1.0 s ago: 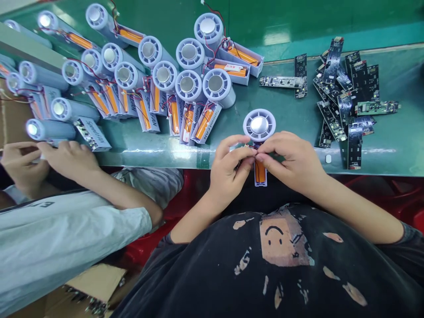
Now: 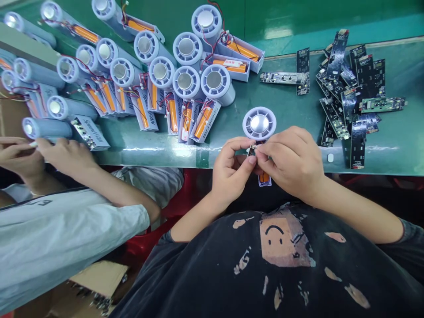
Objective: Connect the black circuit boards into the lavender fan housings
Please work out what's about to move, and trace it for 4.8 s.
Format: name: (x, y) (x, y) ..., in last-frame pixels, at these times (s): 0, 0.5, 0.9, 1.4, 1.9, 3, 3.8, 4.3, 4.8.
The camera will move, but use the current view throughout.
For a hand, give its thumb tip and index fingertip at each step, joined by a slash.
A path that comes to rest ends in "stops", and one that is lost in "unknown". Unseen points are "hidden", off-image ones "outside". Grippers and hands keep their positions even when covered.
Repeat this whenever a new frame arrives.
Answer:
black circuit board: (250, 152) (253, 157) (248, 152) (248, 153) (246, 153) (248, 151) (251, 154) (254, 155) (256, 171)
left hand: (257, 159)/(255, 145) (257, 164)/(256, 151) (250, 156)/(246, 143) (251, 154)/(247, 144) (252, 160)/(252, 160) (251, 155)/(251, 142) (253, 160)/(258, 150) (256, 160)/(262, 151) (265, 214)/(263, 147)
right hand: (259, 150)/(261, 157) (262, 156)/(260, 156) (298, 105)/(300, 91) (281, 144)/(273, 146) (260, 154)/(246, 138) (257, 147)/(257, 151) (259, 146)/(259, 151) (260, 145)/(263, 150) (256, 183)/(271, 181)

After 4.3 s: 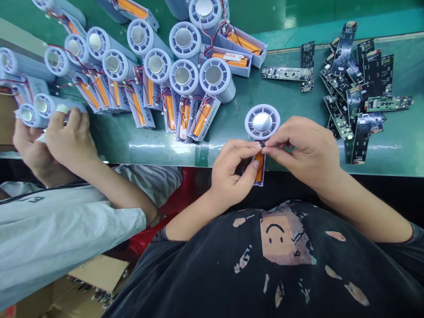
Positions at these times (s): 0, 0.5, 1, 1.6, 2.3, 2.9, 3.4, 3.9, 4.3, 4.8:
lavender fan housing: (262, 133) (262, 131) (262, 136) (261, 137) (269, 133) (268, 128) (269, 121) (267, 121) (270, 119) (268, 133)
black circuit board: (255, 155) (257, 172) (282, 176) (282, 176) (277, 160) (265, 160) (270, 155) (288, 153) (286, 147) (280, 149)
left hand: (257, 160)/(264, 152) (266, 217)/(264, 148) (259, 166)/(268, 147) (257, 157)/(261, 153) (252, 146)/(256, 144) (251, 135)/(251, 141) (257, 130)/(252, 138) (259, 148)/(262, 135) (268, 146)/(263, 147) (262, 138)/(296, 117)
right hand: (261, 145)/(264, 149) (256, 184)/(271, 181) (275, 176)/(267, 176) (277, 172)/(268, 178) (272, 160)/(269, 165) (264, 159)/(272, 168) (271, 149)/(279, 158) (285, 142)/(282, 141) (287, 150)/(278, 136) (288, 160)/(279, 148)

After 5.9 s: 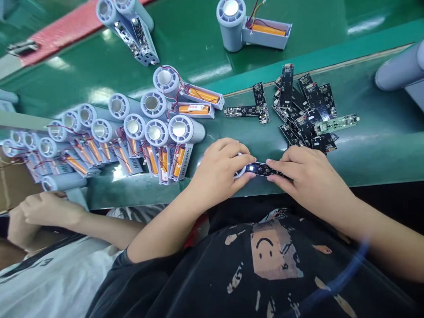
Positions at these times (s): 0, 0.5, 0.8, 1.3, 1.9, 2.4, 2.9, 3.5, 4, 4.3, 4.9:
lavender fan housing: (244, 168) (244, 168) (243, 165) (242, 166) (293, 132) (383, 88) (383, 86) (394, 89) stops
black circuit board: (262, 170) (261, 167) (262, 169) (263, 170) (328, 152) (398, 112) (394, 111) (417, 116) stops
lavender fan housing: (244, 27) (244, 27) (244, 27) (262, 26) (214, 215) (228, 163) (232, 165) (233, 162) (233, 161) (237, 156) (225, 174)
black circuit board: (243, 111) (243, 111) (243, 111) (243, 111) (243, 111) (243, 111) (243, 111) (243, 111) (243, 111) (243, 111) (231, 191)
left hand: (255, 173)/(255, 163) (254, 172)/(255, 163) (258, 152)/(265, 119) (292, 29)/(293, 36) (213, 226)/(227, 224) (228, 178)/(247, 179) (227, 193)/(242, 188) (217, 178)/(228, 170) (224, 174)/(228, 171) (229, 174)/(233, 171) (202, 209)/(191, 191)
right hand: (270, 174)/(266, 165) (269, 177)/(257, 170) (266, 173)/(256, 168) (263, 172)/(254, 167) (317, 161)/(313, 151) (386, 117)/(377, 105) (383, 117)/(380, 104) (377, 121)/outside (279, 170)/(277, 173) (271, 137)/(260, 127) (250, 171)/(243, 173)

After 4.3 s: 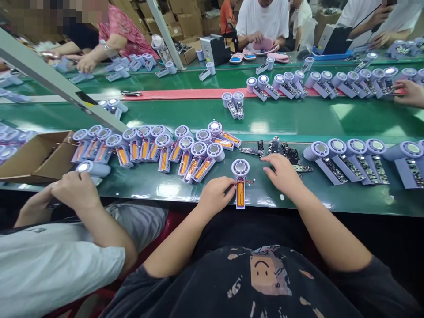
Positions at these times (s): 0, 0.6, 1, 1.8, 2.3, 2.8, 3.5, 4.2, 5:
black circuit board: (250, 151) (238, 188) (233, 208) (221, 181) (229, 184) (226, 182) (224, 185) stops
left hand: (234, 185)/(236, 185) (219, 192)/(219, 177) (237, 202)/(241, 199) (231, 187)/(228, 183) (233, 185)/(233, 186) (232, 183)/(233, 182) (225, 186)/(229, 183) (226, 187)/(233, 179) (227, 190)/(229, 178)
right hand: (264, 167)/(258, 161) (253, 173)/(247, 178) (238, 186)/(233, 177) (237, 181)/(235, 183) (236, 182)/(234, 183) (237, 179)/(234, 182) (237, 179)/(237, 187) (236, 180)/(235, 186) (235, 179)/(234, 183)

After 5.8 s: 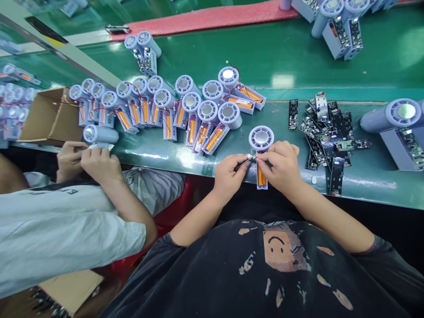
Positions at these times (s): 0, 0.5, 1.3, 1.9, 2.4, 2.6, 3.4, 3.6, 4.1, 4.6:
left hand: (249, 162)/(252, 159) (250, 161)/(254, 153) (248, 164)/(249, 152) (245, 170)/(260, 164) (256, 165)/(253, 172) (259, 164)/(255, 171) (257, 166)/(254, 169) (259, 167)/(253, 170) (255, 167)/(254, 169) (251, 169)/(251, 149)
right hand: (257, 156)/(256, 161) (257, 155)/(256, 160) (273, 158)/(268, 158) (267, 166)/(260, 168) (258, 165)/(260, 169) (258, 163)/(256, 164) (257, 165)/(255, 165) (255, 165)/(254, 166) (255, 166)/(256, 166) (264, 155)/(264, 160)

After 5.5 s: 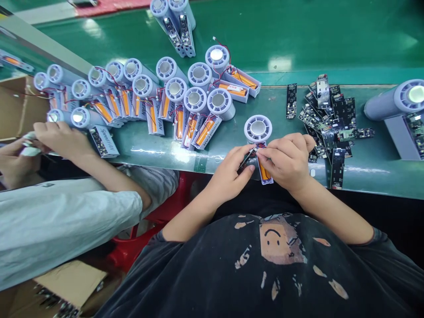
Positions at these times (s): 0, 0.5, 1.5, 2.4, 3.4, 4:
black circuit board: (246, 159) (248, 158) (245, 153) (250, 154) (255, 154) (238, 159)
left hand: (252, 166)/(259, 146) (255, 167)/(260, 146) (258, 160)/(252, 144) (255, 156)/(254, 148) (259, 156)/(256, 152) (245, 147)/(244, 142)
right hand: (260, 151)/(260, 155) (260, 149)/(260, 151) (253, 159)/(253, 159) (261, 151)/(262, 153) (259, 151)/(259, 156) (271, 150)/(267, 150)

